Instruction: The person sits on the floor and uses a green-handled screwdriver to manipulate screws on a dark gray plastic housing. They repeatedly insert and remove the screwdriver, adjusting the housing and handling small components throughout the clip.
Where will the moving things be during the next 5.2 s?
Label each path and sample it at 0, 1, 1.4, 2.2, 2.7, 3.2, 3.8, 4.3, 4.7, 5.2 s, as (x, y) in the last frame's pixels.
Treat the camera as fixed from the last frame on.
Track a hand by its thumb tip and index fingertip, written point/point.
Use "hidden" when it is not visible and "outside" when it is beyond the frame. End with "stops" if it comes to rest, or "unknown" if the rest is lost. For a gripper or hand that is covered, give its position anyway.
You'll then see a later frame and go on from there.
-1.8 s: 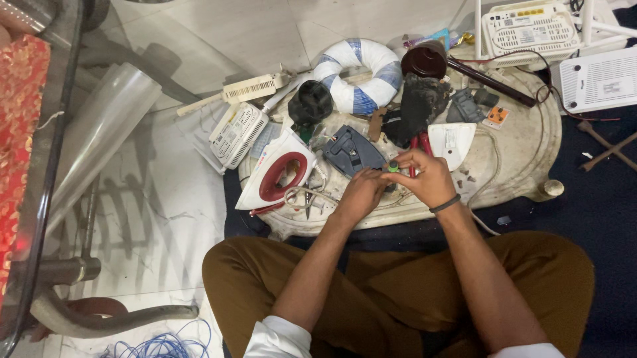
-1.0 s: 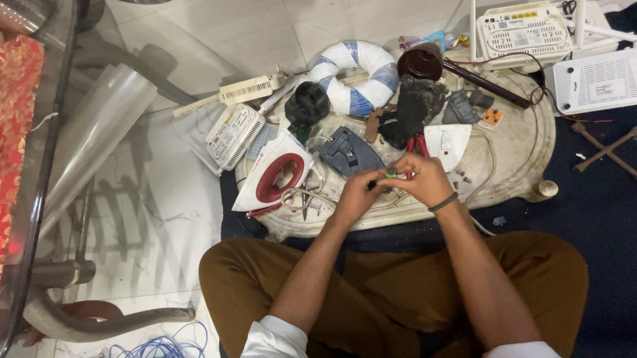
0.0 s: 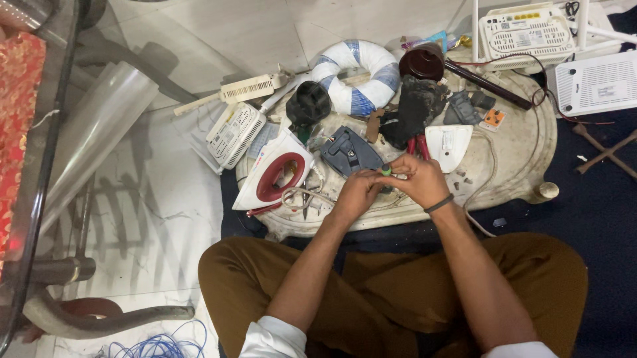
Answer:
left hand: (383, 185)/(388, 180) (384, 187)/(384, 180) (383, 186)/(388, 179) (384, 185)/(390, 181) (391, 187)/(387, 170) (384, 182)/(387, 174) (391, 182)/(387, 169) (386, 183)/(389, 173) (387, 182)/(383, 167) (389, 181)/(385, 173)
right hand: (380, 179)/(392, 168) (380, 183)/(386, 171) (382, 188)/(376, 163) (383, 182)/(384, 151) (385, 180)/(381, 166) (377, 176)/(393, 164) (388, 180)/(382, 168) (381, 181)/(396, 169) (378, 176)/(399, 169) (389, 179)/(378, 168)

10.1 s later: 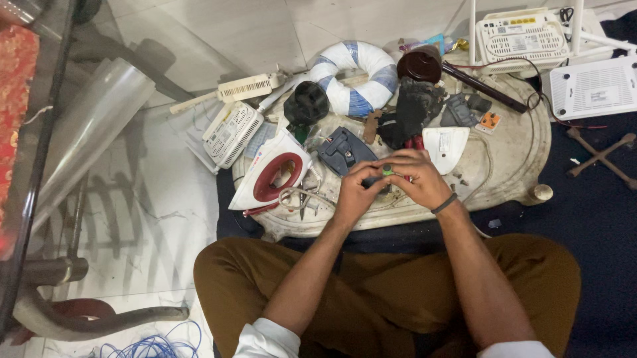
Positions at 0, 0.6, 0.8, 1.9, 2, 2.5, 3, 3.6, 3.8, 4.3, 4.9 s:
green-handled screwdriver: (386, 170) (390, 167) (391, 167) (423, 141) (421, 141) (407, 143) (385, 174) (382, 174) (385, 172) (395, 166) (398, 163)
dark gray iron base housing: (348, 156) (351, 157) (352, 156) (351, 156) (351, 156) (351, 156) (353, 160) (355, 162) (355, 162) (364, 164) (368, 166)
left hand: (389, 181)/(383, 175) (386, 191)/(384, 169) (382, 201)/(387, 178) (378, 193)/(389, 182) (376, 192)/(389, 181) (382, 199)/(387, 180) (348, 167)/(321, 153) (339, 164)/(323, 159) (334, 162)/(327, 156) (333, 158)/(336, 155) (338, 158)/(336, 158)
right hand: (386, 180)/(379, 170) (385, 177)/(382, 167) (385, 177)/(382, 164) (418, 148)/(411, 141) (417, 148)/(410, 142) (405, 152)/(399, 142) (375, 182)/(385, 164) (372, 199)/(384, 165) (372, 198)/(380, 163) (389, 195)/(393, 159) (386, 174)/(393, 164)

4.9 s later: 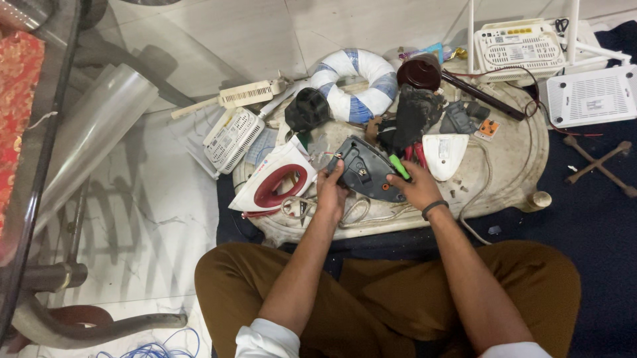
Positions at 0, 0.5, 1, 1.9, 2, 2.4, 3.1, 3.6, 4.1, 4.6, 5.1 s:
green-handled screwdriver: (399, 167) (401, 167) (403, 166) (379, 176) (373, 182) (382, 180) (398, 175) (384, 183) (382, 178) (390, 184) (387, 185)
dark gray iron base housing: (369, 170) (370, 170) (370, 169) (365, 168) (364, 170) (367, 167) (375, 171) (372, 170) (375, 166) (382, 169) (383, 167)
left hand: (339, 161)/(337, 161) (353, 169)/(342, 160) (352, 168)/(341, 162) (352, 167)/(338, 169) (352, 165)/(337, 166) (360, 172)/(344, 159) (356, 177)/(352, 154) (342, 182)/(348, 170) (349, 184)/(349, 178) (350, 191)/(354, 181) (345, 178)/(345, 168)
right hand: (388, 177)/(394, 168) (392, 176)/(395, 168) (392, 175)/(398, 163) (372, 197)/(371, 169) (371, 202)/(367, 171) (381, 188)/(376, 168) (393, 186)/(385, 166) (389, 195)/(385, 179) (385, 193)/(385, 172) (382, 202)/(389, 146) (381, 197)/(391, 149)

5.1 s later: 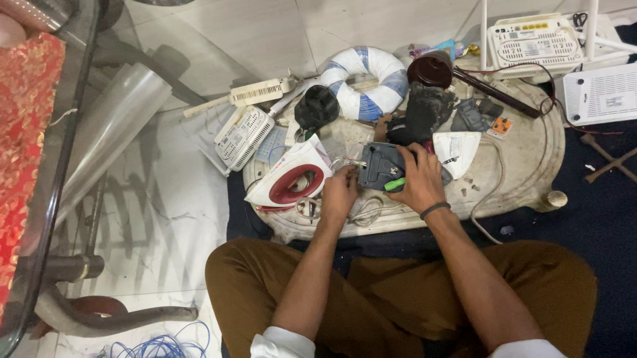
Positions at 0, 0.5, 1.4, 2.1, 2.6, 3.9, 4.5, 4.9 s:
green-handled screwdriver: (395, 184) (394, 185) (393, 181) (392, 182) (391, 181) (415, 180) (412, 174) (402, 182)
dark gray iron base housing: (391, 166) (390, 167) (387, 163) (386, 164) (386, 163) (392, 163) (379, 146) (382, 153)
left hand: (353, 178)/(353, 168) (365, 174)/(370, 172) (358, 170)/(363, 168) (357, 170)/(361, 166) (357, 168)/(361, 165) (359, 166)/(362, 167) (338, 159)/(346, 163) (347, 162)/(353, 165)
right hand: (389, 197)/(400, 148) (387, 197)/(398, 147) (385, 194)/(393, 144) (385, 198)/(398, 146) (386, 194)/(393, 148) (411, 189)/(415, 189) (407, 178)/(409, 166) (403, 188)/(405, 179)

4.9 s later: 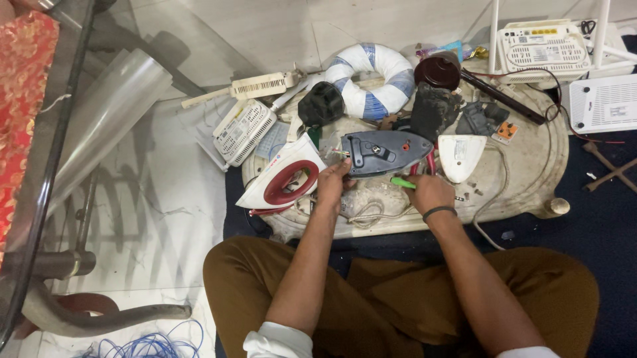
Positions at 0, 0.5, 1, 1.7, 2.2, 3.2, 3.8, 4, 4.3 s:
green-handled screwdriver: (403, 183) (403, 183) (400, 181) (390, 178) (386, 180) (386, 180) (383, 184) (387, 178) (422, 161)
dark gray iron base housing: (384, 153) (384, 155) (386, 156) (395, 160) (403, 161) (405, 162) (406, 162) (406, 163) (402, 165)
left hand: (348, 161)/(354, 164) (348, 162)/(353, 162) (351, 164)/(356, 164) (363, 171)/(363, 168) (369, 173)/(371, 172) stops
right hand: (404, 189)/(406, 180) (417, 186)/(416, 186) (406, 187)/(407, 179) (386, 182)/(390, 169) (384, 183)/(387, 174) (386, 183)/(387, 174) (382, 186)/(384, 178) (378, 185)/(385, 169) (411, 162)/(404, 157)

